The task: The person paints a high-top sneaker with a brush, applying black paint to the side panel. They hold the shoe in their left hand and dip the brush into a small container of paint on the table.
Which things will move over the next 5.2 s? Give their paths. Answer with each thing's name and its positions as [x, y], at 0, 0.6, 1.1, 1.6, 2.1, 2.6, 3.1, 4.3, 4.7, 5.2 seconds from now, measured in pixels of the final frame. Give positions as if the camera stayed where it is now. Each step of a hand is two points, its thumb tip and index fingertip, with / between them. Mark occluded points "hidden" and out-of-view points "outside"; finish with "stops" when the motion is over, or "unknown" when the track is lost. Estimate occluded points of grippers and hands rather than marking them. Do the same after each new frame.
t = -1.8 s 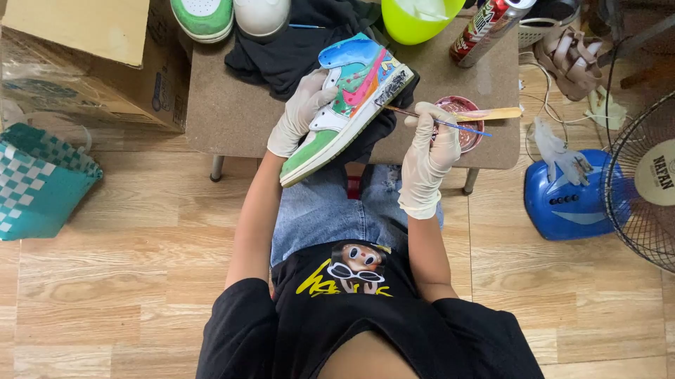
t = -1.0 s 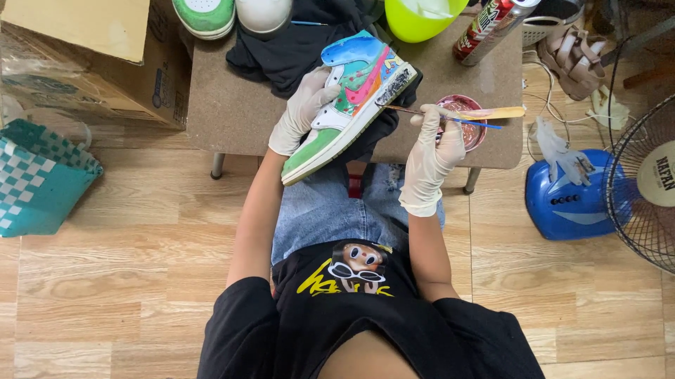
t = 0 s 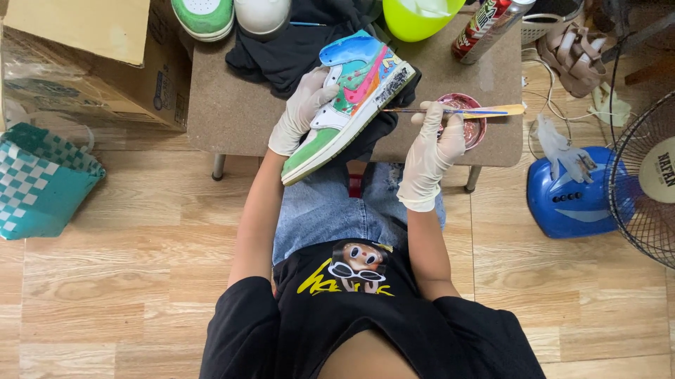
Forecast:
thin blue-handled paintbrush: [443, 112] [475, 116] [512, 125] [490, 124] stops
right hand: [439, 106]/[430, 110] [478, 113]/[459, 107] [516, 119]/[501, 124] [489, 120]/[479, 121] [489, 121]/[480, 122] [490, 125]/[478, 128] [485, 123]/[473, 127] [491, 124]/[481, 126] [489, 124]/[478, 128] [486, 125]/[475, 126]

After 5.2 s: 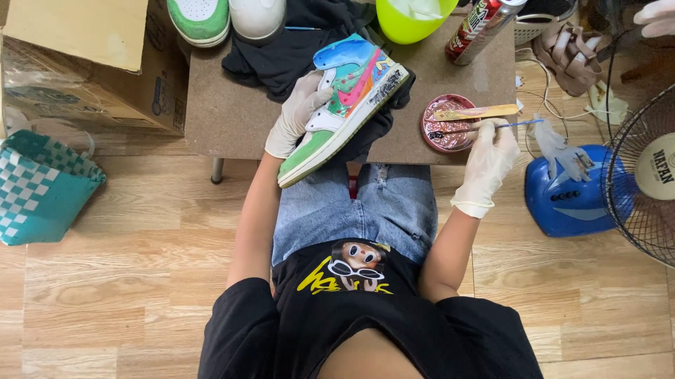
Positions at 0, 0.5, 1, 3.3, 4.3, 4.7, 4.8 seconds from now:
thin blue-handled paintbrush: [489, 127] [512, 134] [514, 142] [548, 146] [499, 88] [476, 102] [474, 105]
red and silver drink can: [483, 26] [483, 26] [494, 19] hidden hidden hidden hidden
left hand: [337, 88]/[333, 92] [325, 79]/[319, 74] [486, 35]/outside outside [331, 45]/[333, 58] [326, 52]/[332, 63] [327, 55]/[331, 62]
right hand: [483, 126]/[471, 127] [504, 130]/[494, 131] [513, 139]/[502, 136] [553, 144]/[535, 135] [500, 80]/[478, 86] [476, 92]/[458, 93] [469, 90]/[454, 89]

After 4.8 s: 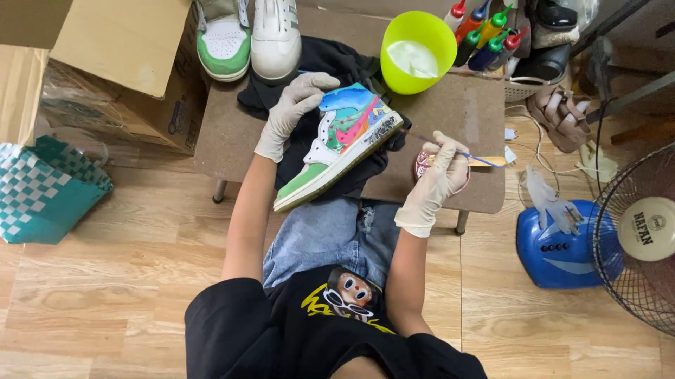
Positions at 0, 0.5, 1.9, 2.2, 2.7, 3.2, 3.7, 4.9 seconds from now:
thin blue-handled paintbrush: [455, 149] [444, 147] [432, 155] [432, 155] [436, 156] [499, 180] [551, 204] [524, 189]
left hand: [326, 94]/[331, 100] [325, 94]/[330, 96] [322, 96]/[331, 96] [321, 97]/[329, 100] [323, 97]/[330, 96] [326, 94]/[330, 95] [341, 135]/[348, 118] [346, 143]/[349, 118]
right hand: [450, 136]/[438, 134] [442, 137]/[432, 134] [430, 143]/[421, 141] [432, 144]/[420, 144] [433, 145]/[423, 147] [505, 169]/[480, 171] [560, 191]/[533, 190] [530, 178]/[509, 181]

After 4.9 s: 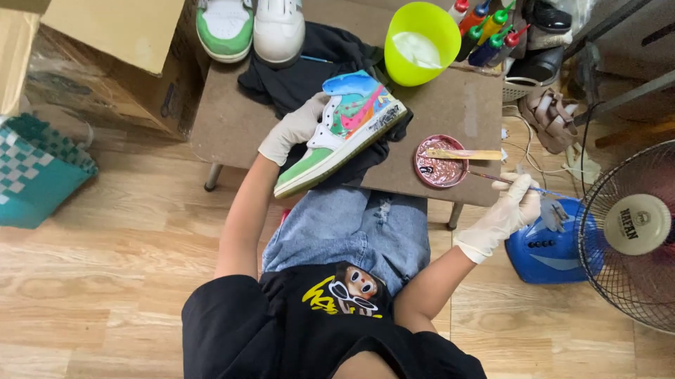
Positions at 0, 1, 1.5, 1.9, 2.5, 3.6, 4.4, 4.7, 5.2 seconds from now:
thin blue-handled paintbrush: [521, 185] [488, 170] [462, 163] [463, 163] [465, 162] [469, 165] [477, 167] stops
left hand: [346, 136]/[349, 111] [328, 111]/[331, 89] [345, 114]/[343, 93] [347, 123]/[347, 94] [342, 129]/[341, 92] [347, 123]/[344, 91] [342, 120]/[340, 92] [340, 110]/[341, 92] [337, 100]/[343, 91]
right hand: [527, 174]/[506, 178] [500, 166]/[479, 169] [468, 160]/[450, 165] [467, 157]/[453, 163] [464, 159]/[466, 161] [471, 160]/[469, 164] [484, 159]/[471, 170] [491, 161]/[466, 173] [490, 154]/[464, 157]

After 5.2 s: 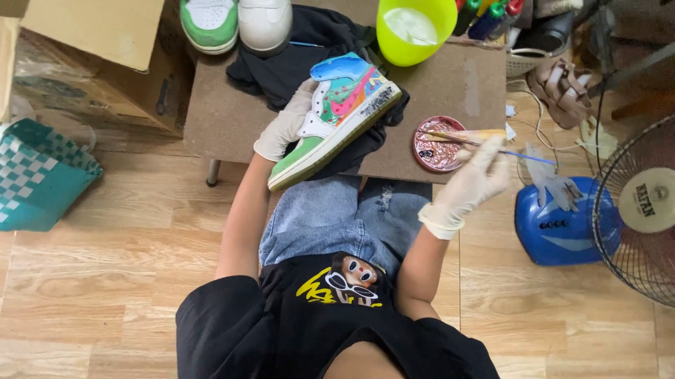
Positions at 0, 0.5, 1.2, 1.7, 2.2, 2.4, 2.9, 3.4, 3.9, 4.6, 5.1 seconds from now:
thin blue-handled paintbrush: [486, 147] [439, 137] [423, 135] [425, 134] [428, 132] [430, 131] [428, 130] stops
left hand: [333, 84]/[340, 75] [349, 108]/[346, 77] [344, 104]/[346, 80] [343, 106]/[347, 82] [347, 104]/[351, 81] [348, 104]/[351, 80] [347, 105]/[350, 75] [349, 109]/[352, 78] [346, 106]/[349, 76] [349, 108]/[353, 83] [349, 109]/[354, 83]
right hand: [497, 135]/[469, 139] [442, 128]/[421, 125] [426, 124]/[406, 125] [426, 122]/[407, 125] [427, 121]/[407, 124] [428, 121]/[410, 123] [416, 117]/[405, 119] [404, 118]/[398, 124] [404, 115]/[400, 121] stops

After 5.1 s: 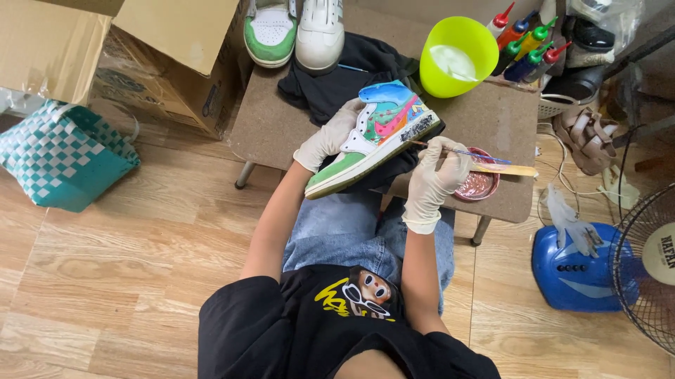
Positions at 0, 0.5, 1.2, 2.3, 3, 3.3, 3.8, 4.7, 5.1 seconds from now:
thin blue-handled paintbrush: [460, 152] [460, 151] [455, 151] [461, 152] [457, 151] [459, 152] [460, 154] [510, 165] [524, 170]
right hand: [439, 137]/[436, 144] [441, 137]/[438, 144] [444, 136]/[432, 137] [446, 137]/[438, 137] [437, 139]/[425, 139] [442, 138]/[429, 139] [439, 135]/[428, 137] [500, 148]/[485, 145] [516, 158]/[509, 150]

